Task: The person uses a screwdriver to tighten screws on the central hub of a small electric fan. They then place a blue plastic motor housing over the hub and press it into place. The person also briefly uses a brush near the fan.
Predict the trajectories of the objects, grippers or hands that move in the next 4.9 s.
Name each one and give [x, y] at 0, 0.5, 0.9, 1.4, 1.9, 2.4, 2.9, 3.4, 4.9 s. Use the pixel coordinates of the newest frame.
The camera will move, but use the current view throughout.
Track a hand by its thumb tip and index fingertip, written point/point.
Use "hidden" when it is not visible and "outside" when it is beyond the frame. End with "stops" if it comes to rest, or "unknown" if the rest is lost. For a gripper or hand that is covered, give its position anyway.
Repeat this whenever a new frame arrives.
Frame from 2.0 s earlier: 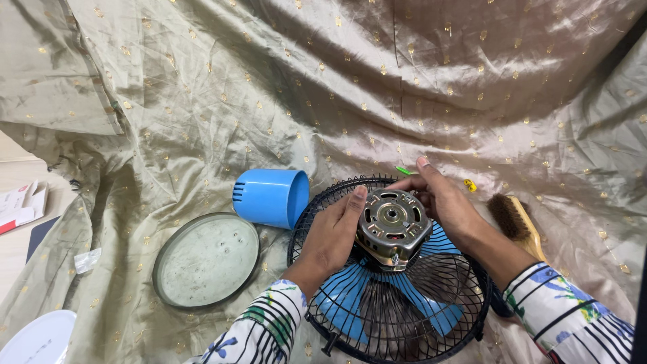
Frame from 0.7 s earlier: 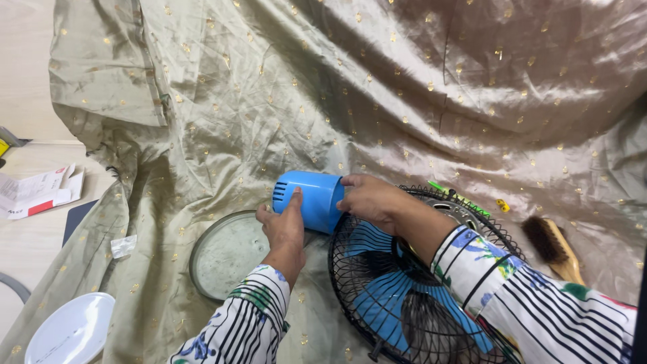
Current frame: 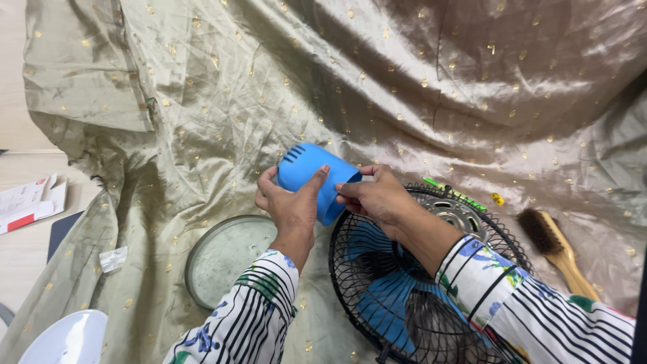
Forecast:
blue plastic motor housing: [317, 180] [357, 152] [449, 178] [464, 223] [461, 227] [464, 227] [460, 233] [458, 230] [456, 236]
left hand: [329, 170]/[276, 168] [371, 166]/[285, 129] [451, 205]/[362, 123] [440, 302]/[381, 187] [439, 296]/[379, 196] [437, 290]/[383, 198] [438, 296]/[380, 196] [431, 293]/[384, 206] [349, 228]/[352, 235]
right hand: [340, 187]/[356, 173] [393, 178]/[393, 182] [461, 159]/[468, 120] [458, 239]/[441, 155] [451, 259]/[444, 166] [443, 237]/[462, 164] [467, 251]/[422, 169] [457, 250]/[432, 171] [460, 255]/[427, 174]

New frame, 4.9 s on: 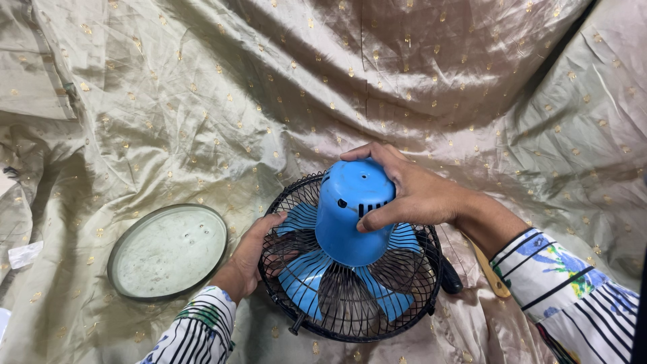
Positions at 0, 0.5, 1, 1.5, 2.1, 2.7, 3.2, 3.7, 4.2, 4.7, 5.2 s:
left hand: [281, 213]/[288, 221] [279, 214]/[286, 222] [264, 186]/[289, 223] [290, 199]/[299, 211] [268, 214]/[283, 220] [266, 187]/[290, 223] [287, 201]/[290, 213] [288, 200]/[291, 210] [290, 199]/[297, 215] [326, 246]/[310, 180] [360, 271]/[322, 170]
right hand: [368, 230]/[345, 158] [353, 227]/[355, 152] [355, 227]/[354, 154] stops

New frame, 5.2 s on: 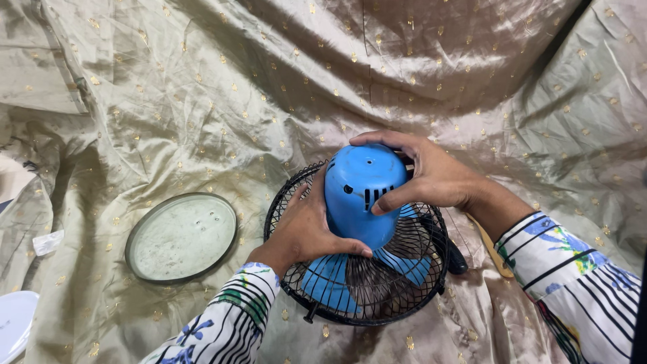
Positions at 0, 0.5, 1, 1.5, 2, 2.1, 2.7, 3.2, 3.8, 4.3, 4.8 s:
left hand: [367, 258]/[328, 158] [369, 251]/[329, 161] [372, 254]/[329, 168] [365, 249]/[331, 168] [377, 247]/[323, 170] [372, 247]/[328, 169] [366, 248]/[330, 155] [373, 248]/[332, 157] [371, 248]/[322, 169] [355, 248]/[328, 154] [372, 245]/[326, 159]
right hand: [382, 213]/[353, 145] [385, 212]/[353, 148] [384, 224]/[358, 142] [384, 260]/[389, 180] [383, 252]/[389, 195] [383, 253]/[390, 192] [381, 254]/[392, 190] [384, 257]/[394, 197] [382, 255]/[392, 197] [379, 256]/[395, 195] [378, 260]/[399, 182]

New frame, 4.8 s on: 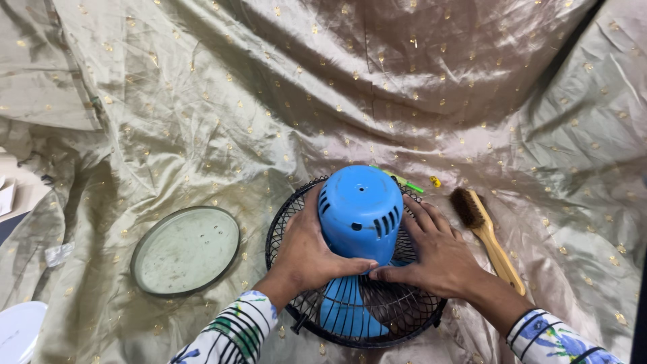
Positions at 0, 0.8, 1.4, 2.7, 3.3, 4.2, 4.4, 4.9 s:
blue plastic motor housing: [361, 217] [359, 214] [360, 213] [370, 215] [373, 212] [373, 214] stops
small electric fan with black cage and blue blades: [357, 264] [360, 264] [360, 264] [369, 264] [368, 264] [369, 267] stops
left hand: [370, 268]/[327, 181] [366, 259]/[331, 175] [365, 258]/[338, 173] [362, 278]/[324, 192] [364, 277]/[326, 199] [363, 275]/[326, 206] stops
right hand: [378, 280]/[400, 201] [374, 282]/[395, 209] [374, 283]/[396, 211] [379, 252]/[394, 184] [379, 255]/[396, 174] [391, 252]/[389, 184] [384, 255]/[388, 185] [368, 258]/[398, 183]

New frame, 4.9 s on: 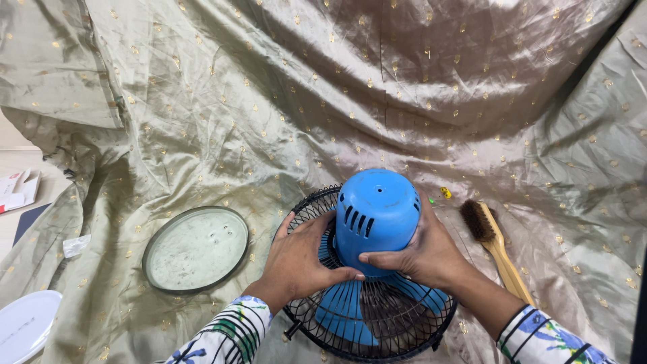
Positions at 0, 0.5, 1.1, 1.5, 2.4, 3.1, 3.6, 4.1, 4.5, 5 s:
left hand: [361, 282]/[328, 210] [366, 279]/[331, 209] [368, 276]/[330, 207] [366, 274]/[330, 208] [366, 276]/[331, 209] [376, 283]/[324, 192] [374, 278]/[335, 193] [376, 285]/[328, 188] [374, 284]/[329, 194] [377, 281]/[324, 194]
right hand: [366, 261]/[401, 186] [380, 262]/[397, 183] [384, 256]/[398, 178] [379, 258]/[392, 187] [363, 262]/[392, 185] [387, 263]/[390, 174] [361, 264]/[398, 179] [359, 259]/[400, 181] [364, 261]/[396, 186] [377, 273]/[389, 177]

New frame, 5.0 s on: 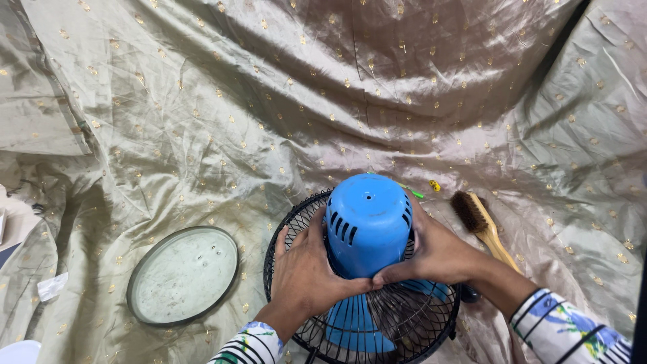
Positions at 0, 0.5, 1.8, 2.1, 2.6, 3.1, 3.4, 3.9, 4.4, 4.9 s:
left hand: [380, 290]/[317, 205] [380, 290]/[323, 210] [384, 277]/[321, 201] [371, 274]/[328, 191] [380, 275]/[327, 191] [380, 275]/[321, 208] [373, 274]/[335, 193] [375, 276]/[330, 189] [377, 280]/[332, 186] [379, 283]/[327, 189]
right hand: [380, 282]/[381, 182] [382, 277]/[372, 200] [381, 295]/[394, 208] [381, 291]/[388, 217] stops

